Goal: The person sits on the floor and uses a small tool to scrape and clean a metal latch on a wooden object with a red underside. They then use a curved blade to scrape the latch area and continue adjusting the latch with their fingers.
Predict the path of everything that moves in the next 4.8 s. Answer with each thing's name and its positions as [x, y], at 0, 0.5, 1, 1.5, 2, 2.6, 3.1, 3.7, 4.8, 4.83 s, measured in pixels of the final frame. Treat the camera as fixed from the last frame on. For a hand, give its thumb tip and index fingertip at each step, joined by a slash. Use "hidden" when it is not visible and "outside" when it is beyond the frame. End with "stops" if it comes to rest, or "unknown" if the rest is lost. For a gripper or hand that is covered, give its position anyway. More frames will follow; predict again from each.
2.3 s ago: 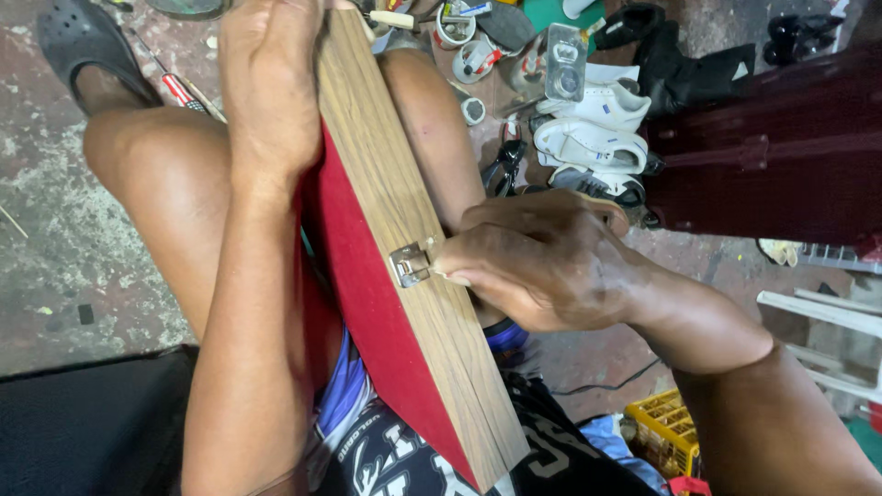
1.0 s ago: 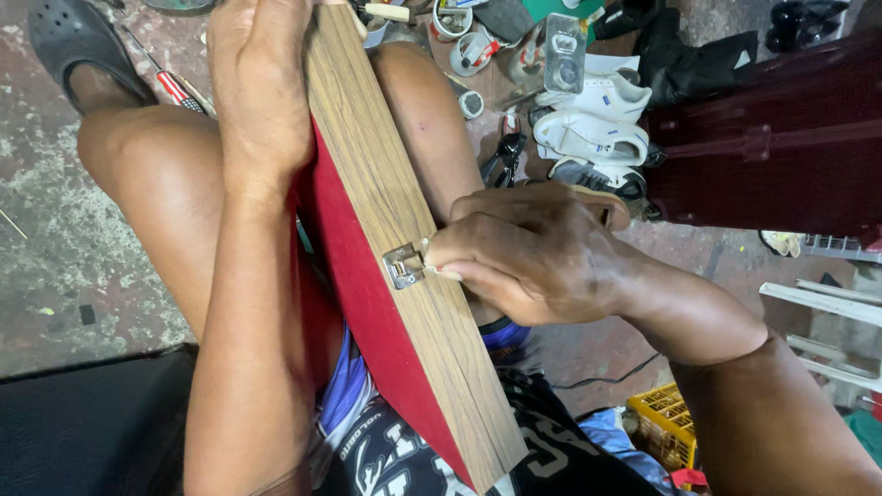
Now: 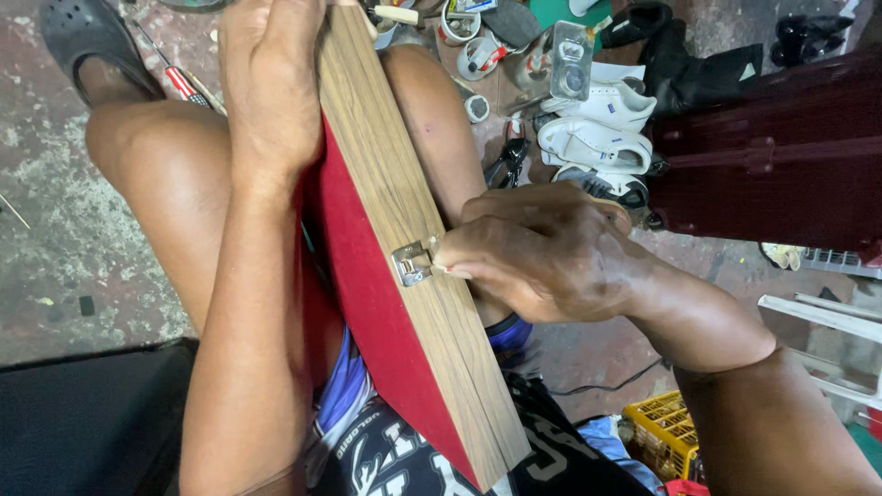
wooden case with red underside: [404, 255] [396, 253] [399, 254] [404, 255] [395, 253] [389, 257] [381, 262] [383, 272] [369, 266] [367, 267]
small scraping tool: [436, 266] [428, 267] [432, 268] [435, 268] [427, 268] [475, 275] [494, 296] [503, 325] [545, 250] [577, 233]
left hand: outside/[322, 22] outside/[313, 17] outside/[317, 32] outside/[314, 37] outside/[319, 36] outside/[315, 38] [281, 4]/outside outside/[338, 46] [229, 2]/[314, 47] outside/[307, 40]
right hand: [447, 278]/[449, 256] [447, 275]/[450, 258] [450, 282]/[444, 257] [444, 282]/[441, 258] [429, 272]/[433, 256] [469, 305]/[436, 290] [477, 322]/[442, 326] [472, 345]/[443, 349] [500, 236]/[555, 221] [513, 215]/[552, 200]

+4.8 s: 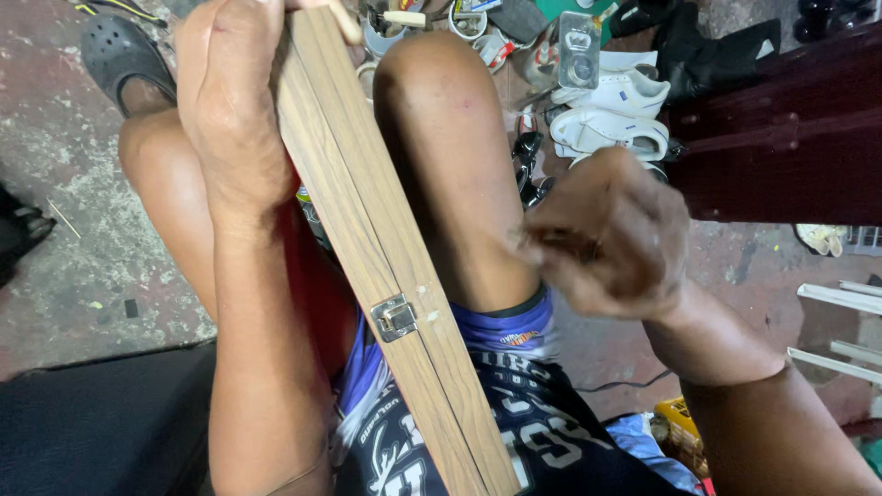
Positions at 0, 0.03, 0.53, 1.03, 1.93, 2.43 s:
wooden case with red underside: [382, 262] [380, 263] [178, 271] [155, 282] [119, 300] [124, 333]
small scraping tool: [551, 240] [584, 222] hidden hidden hidden hidden
left hand: [241, 20]/[321, 56] [236, 17]/[315, 50] [26, 66]/[96, 79] unknown
right hand: [507, 228]/[559, 211] [520, 208]/[558, 191] [470, 221]/[468, 210] [439, 246]/[447, 241] [436, 125]/[439, 88] [426, 133]/[438, 86]

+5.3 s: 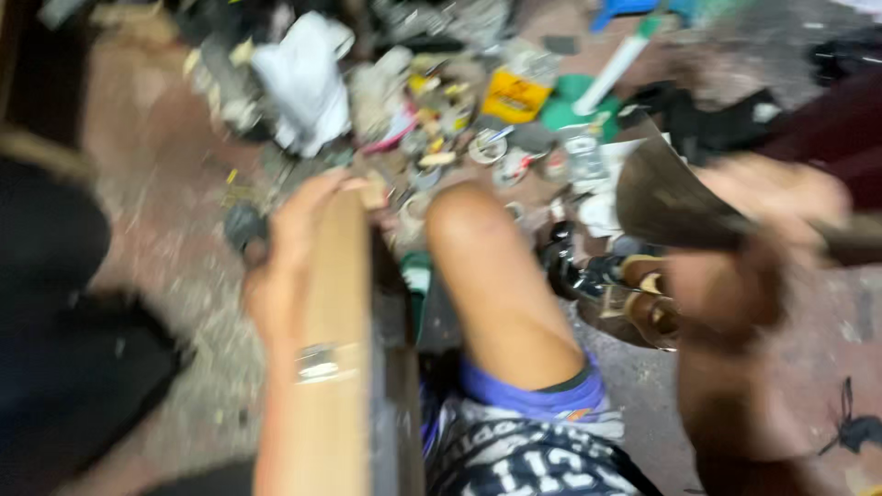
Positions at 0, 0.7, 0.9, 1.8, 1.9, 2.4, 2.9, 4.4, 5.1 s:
wooden case with red underside: [351, 351] [461, 373] [463, 376] [451, 379] [450, 382] [444, 386] [442, 388] [438, 393] [437, 397]
curved blade knife: [689, 209] [583, 393] [584, 406] [558, 414] [556, 413] [551, 414] [545, 417] [539, 424] [534, 425]
left hand: [324, 191]/[345, 188] [409, 202]/[436, 225] [411, 198]/[445, 227] [406, 200]/[436, 223] [403, 200]/[438, 226] [403, 202]/[433, 227] [407, 205]/[426, 227] [402, 214]/[421, 228] [400, 217]/[423, 230]
right hand: [732, 239]/[719, 211] outside outside outside/[631, 495] outside outside outside outside outside

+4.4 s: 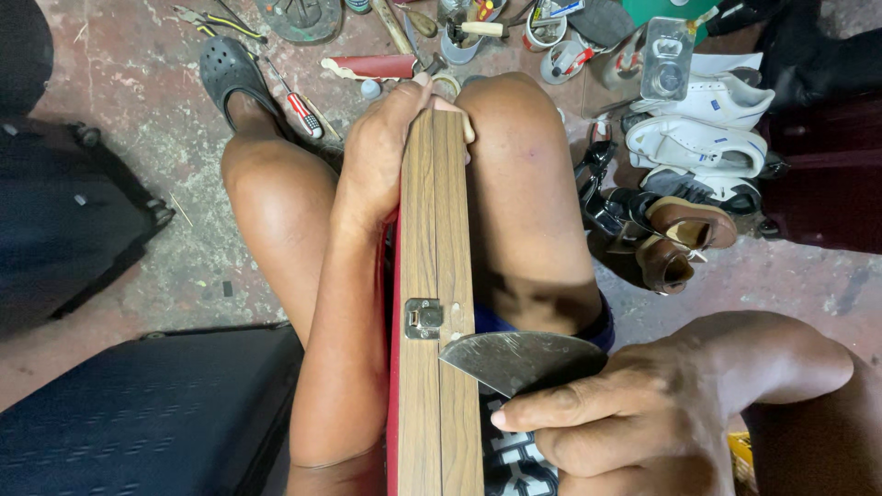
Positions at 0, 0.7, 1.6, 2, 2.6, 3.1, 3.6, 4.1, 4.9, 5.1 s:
wooden case with red underside: [434, 306] [432, 309] [428, 308] [430, 305] [428, 305] [422, 307] [422, 307] [419, 309] [407, 308] [405, 306]
curved blade knife: [540, 364] [537, 366] [580, 300] [572, 351] [528, 362] [525, 364] [524, 366] [520, 364] [515, 358] [513, 357]
left hand: [429, 98]/[446, 120] [425, 102]/[448, 123] [416, 89]/[447, 122] [422, 97]/[447, 121] [420, 90]/[445, 121] [403, 79]/[446, 125] [411, 84]/[445, 122] [404, 80]/[445, 123] [396, 79]/[444, 130] [391, 80]/[438, 129]
right hand: [566, 467]/[596, 450] [561, 474]/[594, 454] outside/[572, 451] [589, 487]/[646, 464] [569, 477]/[586, 458] [560, 486]/[563, 464] [552, 480]/[565, 461] [547, 486]/[562, 457] [540, 476]/[563, 448] [525, 487]/[547, 456]

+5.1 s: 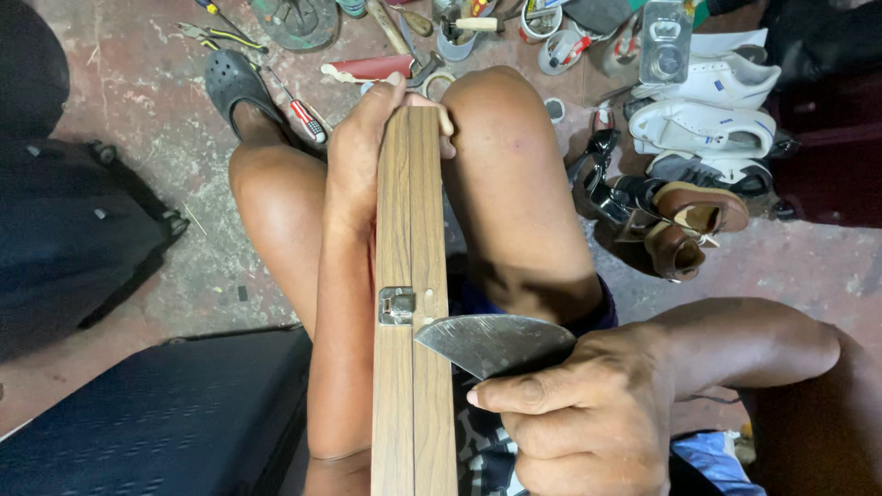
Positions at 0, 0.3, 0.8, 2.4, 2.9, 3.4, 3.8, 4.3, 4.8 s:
wooden case with red underside: [412, 303] [424, 301] [326, 296] hidden [296, 245] [281, 250] [271, 254] [261, 258] [374, 290]
curved blade knife: [510, 346] [671, 259] [641, 144] [531, 160] [531, 160] [531, 160] [531, 160] [531, 160] hidden
loose metal latch piece: hidden hidden hidden hidden hidden outside outside [573, 4] [524, 223]
left hand: [387, 82]/[437, 127] [390, 90]/[438, 135] [277, 101]/[324, 117] unknown
right hand: [533, 475]/[555, 444] [705, 436]/[678, 395] [652, 140]/[653, 117] [540, 150]/[534, 155] unknown

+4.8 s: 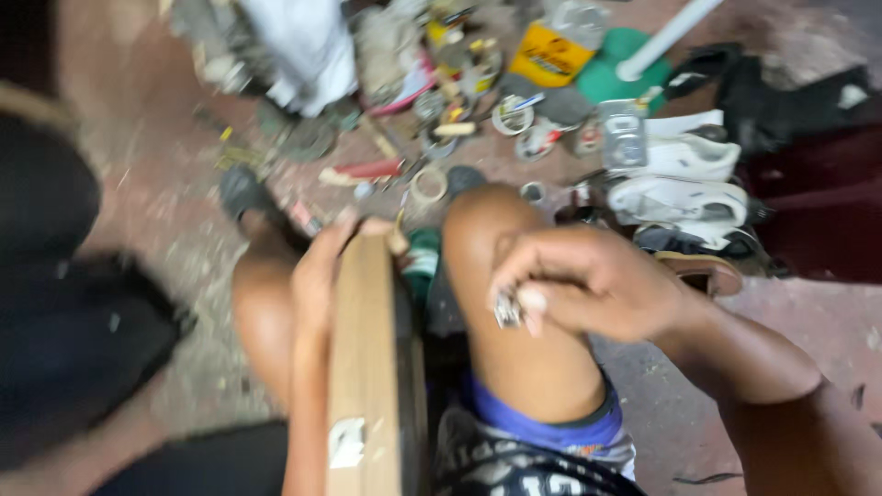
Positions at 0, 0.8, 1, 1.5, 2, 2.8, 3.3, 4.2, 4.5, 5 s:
wooden case with red underside: [372, 379] [448, 374] [452, 377] [459, 375] [463, 374] [451, 384] [442, 405] [435, 407] [429, 413] [436, 409]
loose metal latch piece: [509, 309] [465, 437] [462, 432] [467, 430] [477, 408] [452, 426] [436, 462] [436, 477] [426, 476] [434, 478]
left hand: [347, 215]/[391, 243] [421, 162]/[468, 209] [423, 159]/[470, 206] [421, 160]/[471, 203] [425, 158]/[474, 202] [415, 168]/[466, 212] [423, 177]/[479, 228] [326, 374]/[389, 316] outside/[418, 436] outside/[429, 436]
right hand: [527, 295]/[509, 300] [484, 422]/[467, 413] [488, 413]/[467, 401] [498, 447]/[478, 399] [505, 423]/[485, 380] [491, 426]/[475, 394] [486, 487]/[454, 422] outside/[453, 432] outside/[449, 436] outside/[461, 442]

